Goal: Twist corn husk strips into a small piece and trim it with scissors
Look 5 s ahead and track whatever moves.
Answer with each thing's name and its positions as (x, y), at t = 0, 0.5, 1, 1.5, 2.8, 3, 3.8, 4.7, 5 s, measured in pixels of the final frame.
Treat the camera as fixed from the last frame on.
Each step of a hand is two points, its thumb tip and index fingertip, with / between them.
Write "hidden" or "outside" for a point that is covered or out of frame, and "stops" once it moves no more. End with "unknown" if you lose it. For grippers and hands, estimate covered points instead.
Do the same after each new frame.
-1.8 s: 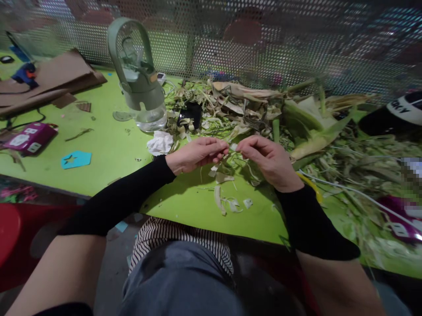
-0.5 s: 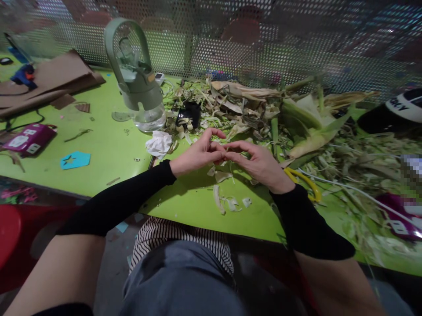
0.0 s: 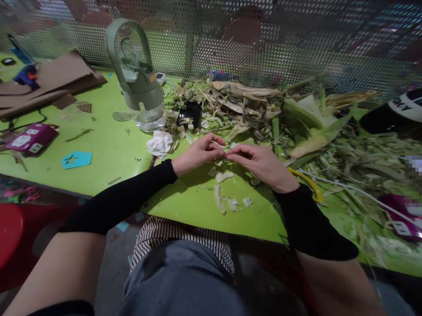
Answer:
left hand: (225, 152)/(222, 146) (215, 153)/(219, 153) (218, 155)/(217, 158) (221, 151)/(218, 154) (222, 156)/(218, 152) (224, 158)/(220, 153) (225, 156)/(217, 153) (219, 152)/(219, 147) (217, 153)/(220, 149)
right hand: (225, 156)/(226, 160) (226, 156)/(224, 159) (226, 157)/(224, 161) (225, 156)/(226, 162) (232, 148)/(233, 149) (225, 154)/(223, 154) (226, 151)/(229, 157) (224, 150)/(222, 155) (223, 154)/(223, 158)

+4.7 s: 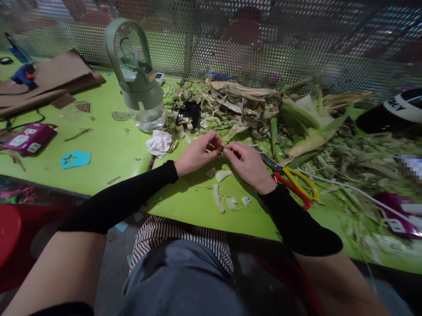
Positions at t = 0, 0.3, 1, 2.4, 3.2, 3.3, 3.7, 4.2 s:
small twisted corn husk piece: (222, 150) (220, 151) (221, 153) (229, 144) (226, 146) (227, 145) (230, 151) (229, 149)
left hand: (218, 152)/(218, 146) (216, 153)/(218, 148) (217, 156)/(219, 151) (231, 145)/(226, 140) (228, 145)/(222, 145) (226, 146)/(223, 143) (228, 153)/(222, 152) (227, 151)/(223, 150)
right hand: (223, 149)/(221, 154) (222, 153)/(222, 158) (222, 155)/(224, 159) (232, 141)/(238, 143) (225, 146)/(229, 147) (229, 142)/(234, 146) (232, 142)/(239, 143) (234, 138)/(234, 142)

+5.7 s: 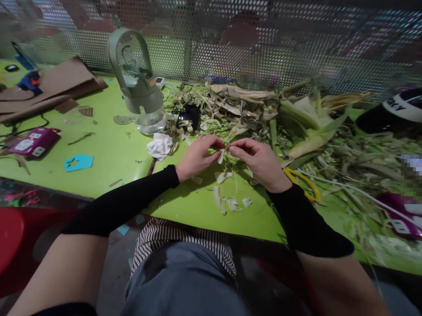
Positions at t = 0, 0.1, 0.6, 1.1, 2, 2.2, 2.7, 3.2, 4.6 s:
small twisted corn husk piece: (225, 151) (225, 153) (226, 155) (226, 156) (226, 151) (227, 152) (213, 138) (219, 136) (230, 147)
scissors with red and yellow handles: (288, 172) (288, 172) (288, 172) (288, 172) (288, 172) (288, 172) (288, 172) (284, 174) (337, 188)
left hand: (218, 153)/(222, 149) (220, 153)/(223, 151) (224, 162)/(219, 159) (221, 159)/(217, 164) (224, 153)/(227, 150) (226, 153)/(224, 149) (217, 134)/(211, 138) (219, 134)/(214, 138) (228, 150)/(224, 146)
right hand: (227, 148)/(228, 148) (227, 148)/(228, 148) (227, 148)/(228, 149) (228, 146)/(233, 151) (241, 136)/(240, 142) (244, 138)/(243, 142) (278, 134)/(281, 139) (291, 180)/(296, 180) (318, 206)/(332, 193)

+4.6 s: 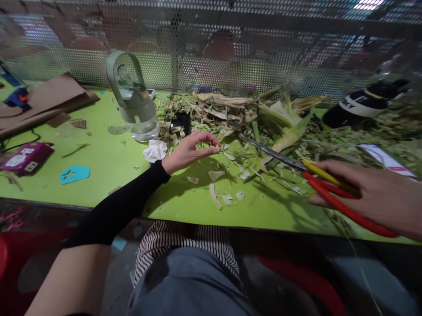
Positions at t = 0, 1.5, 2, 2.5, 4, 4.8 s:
scissors with red and yellow handles: (307, 173) (269, 174) (279, 174) (259, 177) hidden (254, 174)
left hand: (218, 150)/(215, 148) (220, 151)/(212, 139) (219, 146)/(215, 142) (216, 142)/(214, 141) (217, 142)/(213, 147) (220, 147)/(216, 151)
right hand: (296, 190)/(308, 179) (271, 186)/(274, 189) (275, 187)/(273, 189) (271, 181)/(256, 204) unknown

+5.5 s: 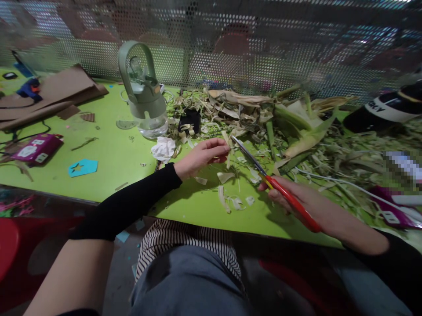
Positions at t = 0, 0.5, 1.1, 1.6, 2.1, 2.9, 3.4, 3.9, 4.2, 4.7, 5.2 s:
small twisted corn husk piece: (228, 147) (229, 149) (229, 149) (228, 147) (228, 144) (221, 141) (218, 140) (217, 139) (217, 143) (217, 138) (220, 138)
scissors with red and yellow handles: (267, 178) (267, 180) (266, 180) (265, 181) (255, 170) (246, 158) (246, 160) (246, 163) stops
left hand: (231, 147)/(226, 150) (232, 149)/(227, 154) (232, 150)/(227, 153) (231, 148)/(226, 153) (229, 146)/(225, 149) (220, 137)/(217, 138) (219, 135)/(213, 135) (219, 135)/(210, 132) (221, 136)/(215, 136) (215, 128)/(211, 134) unknown

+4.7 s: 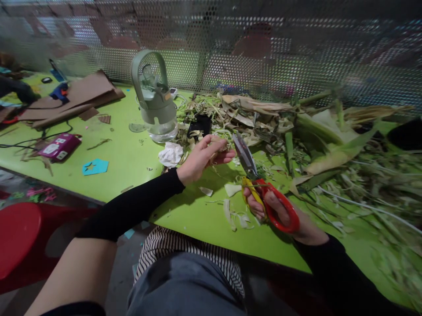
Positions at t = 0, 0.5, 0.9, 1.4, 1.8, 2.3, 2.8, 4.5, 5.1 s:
small twisted corn husk piece: (226, 147) (229, 148) (231, 149) (230, 146) (232, 148) (235, 150) (232, 153) (229, 147) (227, 144)
scissors with red and yellow handles: (255, 180) (254, 180) (255, 185) (256, 188) (258, 190) (261, 190) (258, 190) (272, 185) (264, 186)
right hand: (261, 188)/(248, 196) (261, 188)/(248, 197) (269, 197)/(244, 198) (277, 203)/(242, 203) (278, 206)/(243, 205) (288, 207)/(247, 205) (276, 208)/(248, 207) (292, 200)/(259, 203) (291, 200)/(253, 203)

